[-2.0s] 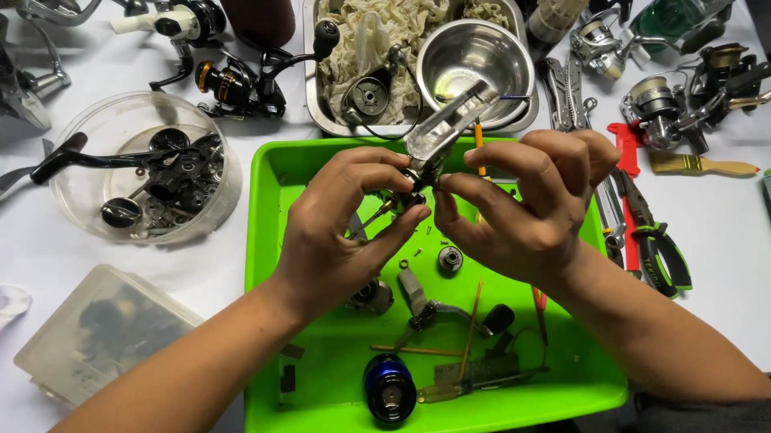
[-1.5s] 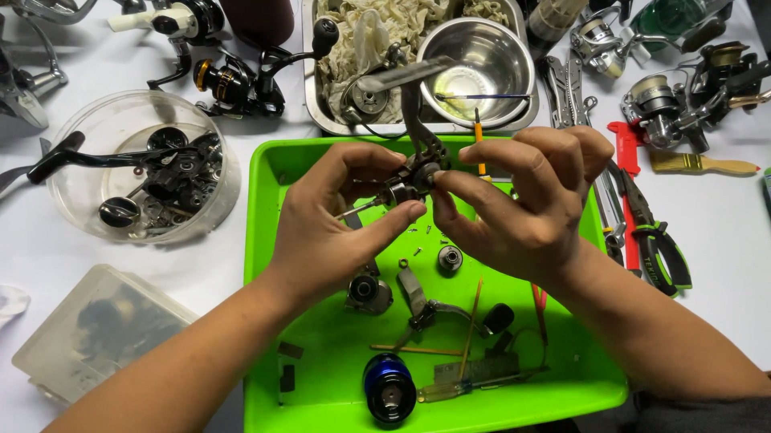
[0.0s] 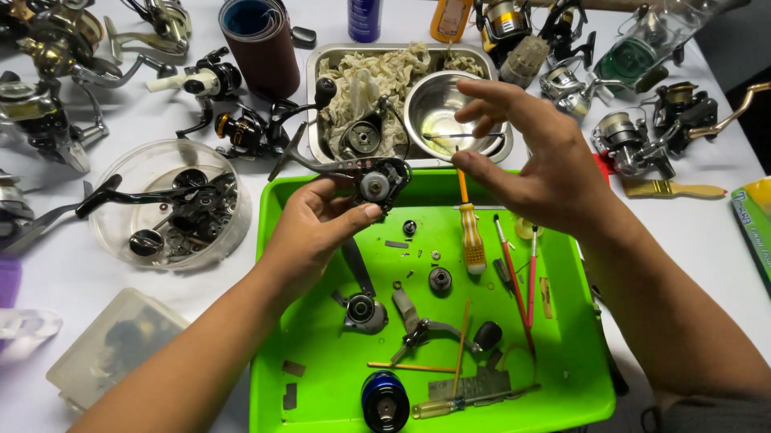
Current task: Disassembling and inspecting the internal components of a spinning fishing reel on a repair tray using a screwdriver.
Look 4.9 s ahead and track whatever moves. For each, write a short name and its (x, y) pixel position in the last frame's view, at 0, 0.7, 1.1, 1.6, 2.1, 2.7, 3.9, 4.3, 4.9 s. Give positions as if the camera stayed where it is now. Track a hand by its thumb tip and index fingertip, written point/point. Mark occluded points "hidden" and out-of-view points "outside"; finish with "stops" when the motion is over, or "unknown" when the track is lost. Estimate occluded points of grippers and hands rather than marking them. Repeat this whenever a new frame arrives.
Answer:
dark grey fishing reel body: (367, 177) (374, 189) (372, 190) (370, 192) (370, 191) (370, 187) (347, 190) (349, 191) (354, 194)
yellow-handled screwdriver with orange shaft: (470, 225) (470, 225) (470, 225) (470, 225) (470, 225) (469, 220) (447, 215) stops
left hand: (376, 213)/(375, 182) (382, 220)/(378, 168) (382, 218)/(378, 172) (381, 218)/(378, 174) (383, 219)/(378, 167) (383, 219)/(373, 162) (374, 209)/(365, 152) (376, 211)/(369, 154) (378, 213)/(372, 158)
right hand: (457, 157)/(462, 85) (383, 88)/(380, 86) (382, 69)/(381, 76) (388, 76)/(393, 81) (397, 29)/outside (465, 233)/(469, 182) (467, 238)/(443, 205) (467, 239)/(441, 205) (467, 229)/(443, 205)

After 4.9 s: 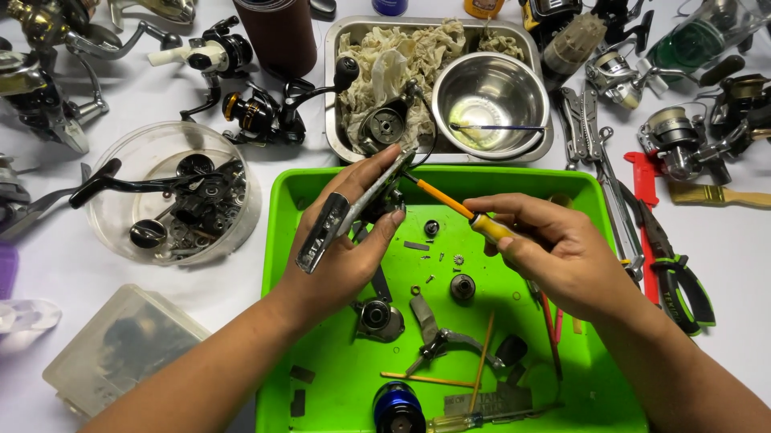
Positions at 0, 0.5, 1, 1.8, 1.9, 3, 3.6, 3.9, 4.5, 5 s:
dark grey fishing reel body: (373, 192) (385, 200) (391, 208) (382, 204) stops
left hand: (399, 215)/(396, 152) (410, 218)/(407, 155) (411, 225)/(412, 162) (407, 219)/(402, 157) stops
right hand: (499, 237)/(471, 206) (488, 232)/(467, 210) (491, 240)/(475, 213) (487, 237)/(482, 190) (489, 237)/(483, 186) (497, 244)/(495, 173) (501, 239)/(484, 181) (508, 231)/(489, 174) (497, 243)/(489, 178) (505, 241)/(493, 170)

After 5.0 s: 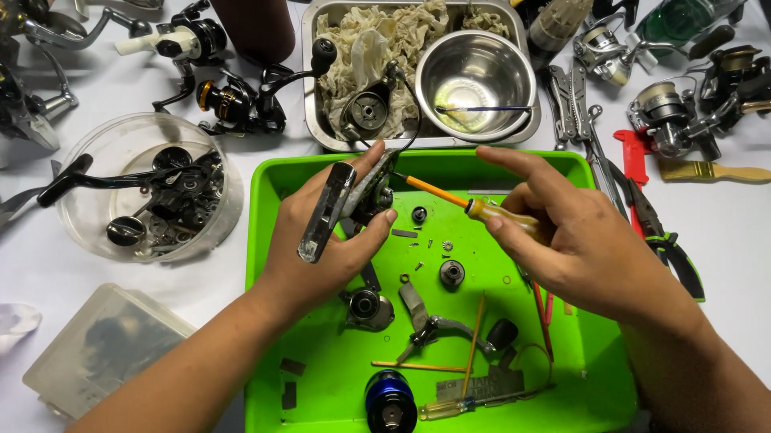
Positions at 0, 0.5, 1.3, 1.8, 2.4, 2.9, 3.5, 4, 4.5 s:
yellow-handled screwdriver with orange shaft: (477, 208) (479, 205) (481, 206) (481, 207) (479, 208) (479, 210) (480, 208) (480, 204) (504, 207)
right hand: (490, 226)/(477, 154) (495, 237)/(493, 140) (495, 235)/(492, 138) (500, 229)/(492, 143) (496, 239)/(491, 148) (493, 235)/(486, 154) (489, 236)/(481, 155) (493, 225)/(477, 159) (510, 233)/(493, 174)

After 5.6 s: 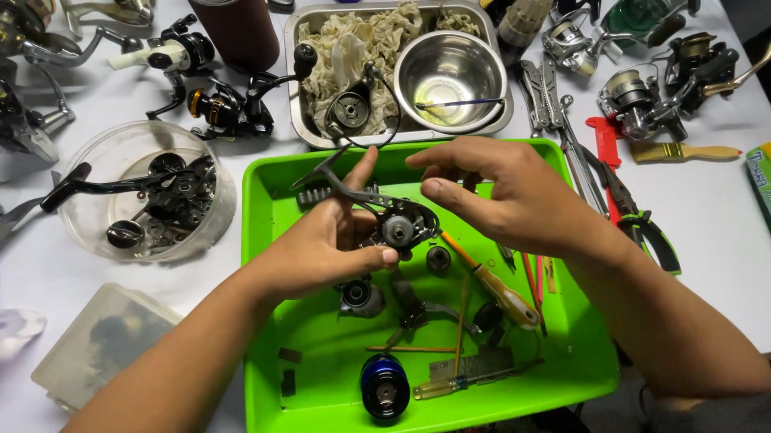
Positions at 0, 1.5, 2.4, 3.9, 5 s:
dark grey fishing reel body: (388, 216) (446, 203) (454, 205) (481, 179) (476, 184)
thin steel reel main shaft: hidden (390, 222) (396, 220) (389, 193) (393, 200)
left hand: (394, 255)/(372, 149) (382, 229)/(401, 214) (369, 235)/(416, 209) (346, 201)/(341, 197) (363, 207)/(355, 207)
right hand: (424, 192)/(406, 169) (426, 162)/(437, 173) (429, 164)/(446, 174) (468, 131)/(462, 142) (462, 137)/(456, 150)

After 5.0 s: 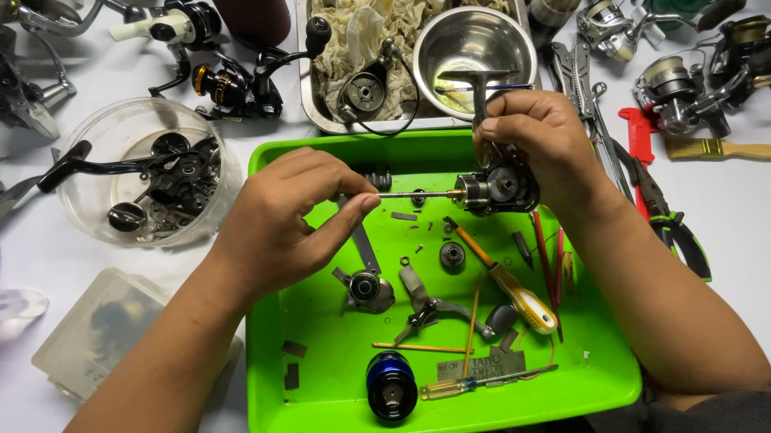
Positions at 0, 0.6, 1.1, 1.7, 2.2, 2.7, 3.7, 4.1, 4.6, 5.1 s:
dark grey fishing reel body: (500, 179) (498, 181) (489, 191) (490, 192) (509, 175) (568, 102) (575, 99) (574, 103) (485, 160) (461, 192)
thin steel reel main shaft: (410, 195) (408, 195) (411, 208) (407, 206) (392, 182) (340, 112) (470, 52) (459, 77) stops
left hand: (376, 202)/(369, 201) (382, 204)/(373, 196) (390, 212)/(375, 217) (392, 215)/(377, 214) (336, 175)/(327, 198) (278, 104)/(276, 132) (458, 38)/(444, 38) (454, 18)/(447, 1) (421, 140)/(412, 81) (436, 224)/(443, 164)
right hand: (487, 126)/(480, 141) (485, 129)/(478, 142) (476, 140)/(471, 146) (478, 139)/(474, 145) (500, 118)/(498, 135) (612, 47)/(602, 63) (615, 47)/(595, 66) (625, 46)/(603, 59) (492, 104)/(483, 107) (450, 143)/(450, 155)

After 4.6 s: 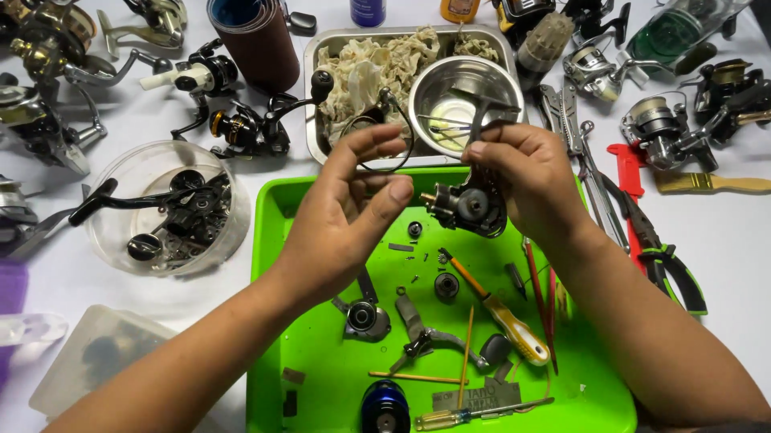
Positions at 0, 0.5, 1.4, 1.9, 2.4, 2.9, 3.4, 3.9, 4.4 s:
dark grey fishing reel body: (472, 198) (451, 228) (408, 194) (408, 196) (408, 196) (406, 196) (405, 194) (408, 194) (412, 199)
left hand: (404, 189)/(399, 134) (425, 260)/(434, 202) (402, 219)/(405, 186) (405, 219)/(408, 189) (404, 218)/(408, 189) (403, 217)/(408, 193) (402, 212)/(405, 191) (398, 209)/(402, 188) (402, 220)/(406, 192)
right hand: (476, 149)/(469, 151) (439, 183)/(440, 194) (418, 204)/(416, 192) (418, 199)/(419, 195) (419, 197)/(420, 194) (415, 200)/(416, 197) (417, 194)/(419, 192) (421, 219)/(412, 179) (415, 216)/(415, 189)

